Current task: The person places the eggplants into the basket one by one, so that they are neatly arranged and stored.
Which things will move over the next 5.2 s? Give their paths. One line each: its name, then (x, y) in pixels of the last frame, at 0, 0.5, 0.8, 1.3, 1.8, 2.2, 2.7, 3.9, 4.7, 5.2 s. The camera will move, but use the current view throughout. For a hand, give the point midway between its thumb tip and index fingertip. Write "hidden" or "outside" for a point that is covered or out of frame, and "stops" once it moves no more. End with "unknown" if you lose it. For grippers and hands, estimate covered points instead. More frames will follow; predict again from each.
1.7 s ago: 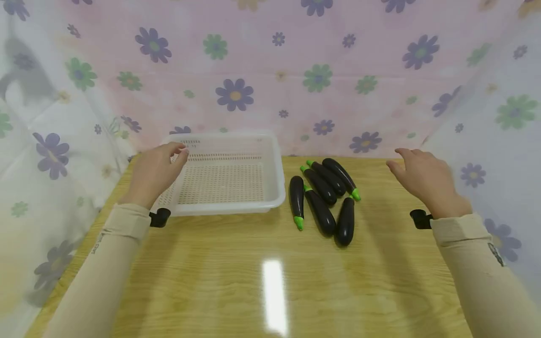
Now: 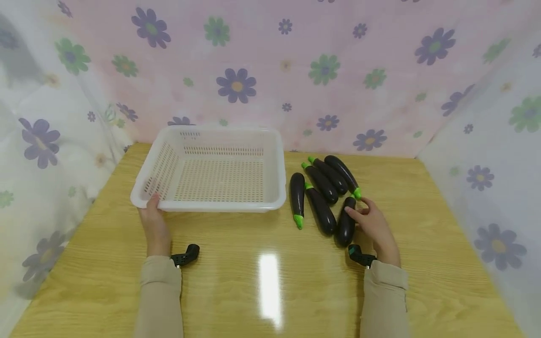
dark purple eggplant with green stem: (346, 223) (347, 226) (353, 227) (363, 210) (365, 201) (361, 198) (354, 193) (329, 171) (317, 164) (305, 166)
right hand: (361, 202) (357, 208) (363, 210) (380, 194) (381, 191) (373, 193) (364, 190) (340, 178) (329, 177) (320, 179)

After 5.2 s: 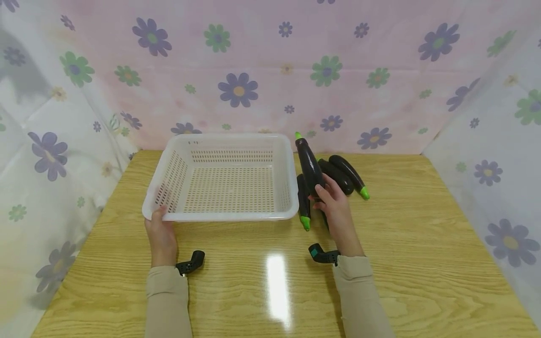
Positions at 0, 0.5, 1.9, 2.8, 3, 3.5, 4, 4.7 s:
dark purple eggplant with green stem: (309, 166) (302, 167) (279, 176) (270, 187) (271, 191) (272, 195) (269, 204) (245, 192)
right hand: (325, 179) (318, 180) (302, 184) (295, 187) (294, 188) (291, 192) (282, 200) (283, 204)

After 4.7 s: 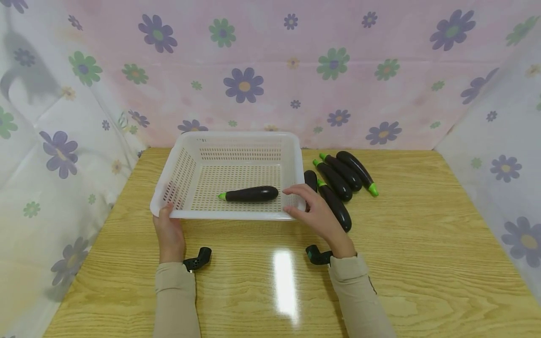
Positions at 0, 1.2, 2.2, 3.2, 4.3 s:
dark purple eggplant with green stem: (336, 207) (336, 207) (336, 207) (327, 206) (333, 186)
right hand: (289, 201) (338, 183) (344, 201) (339, 204) (350, 186)

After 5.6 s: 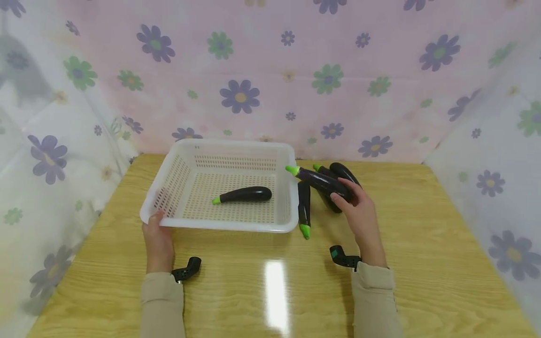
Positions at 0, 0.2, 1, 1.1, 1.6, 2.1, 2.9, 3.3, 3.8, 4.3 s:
dark purple eggplant with green stem: (322, 183) (318, 182) (312, 179) (309, 182) (301, 182) (294, 181) (284, 183) (279, 186) (275, 188) (272, 191)
right hand: (342, 186) (339, 187) (337, 182) (334, 182) (322, 182) (314, 186) (302, 188) (293, 191) (288, 193) (286, 195)

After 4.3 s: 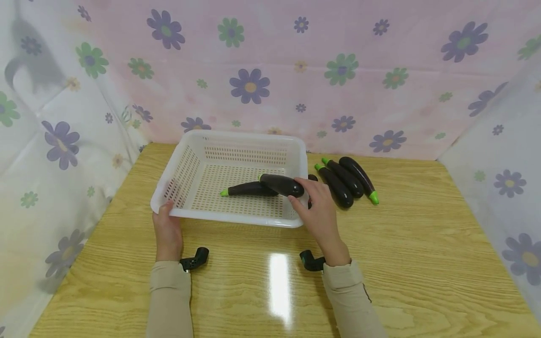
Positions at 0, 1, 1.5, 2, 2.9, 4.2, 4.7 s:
dark purple eggplant with green stem: (282, 185) (278, 196) stops
right hand: (297, 189) (308, 185) (316, 185) (335, 185) (351, 190) stops

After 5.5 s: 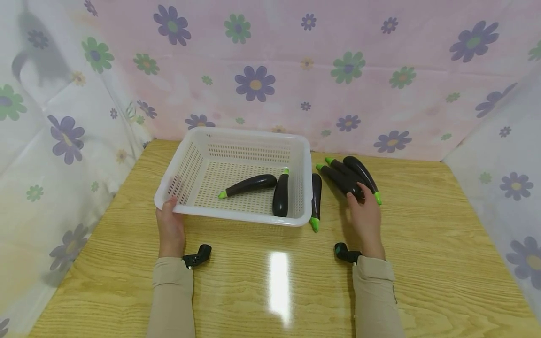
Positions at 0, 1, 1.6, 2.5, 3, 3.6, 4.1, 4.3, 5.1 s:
dark purple eggplant with green stem: (342, 183) (347, 173) (343, 171) (327, 175) (325, 177) (322, 177) (321, 177) (321, 176) (300, 173)
right hand: (360, 187) (374, 180) (376, 180) (361, 179) (359, 178) (356, 178) (355, 178) (353, 177) (329, 180)

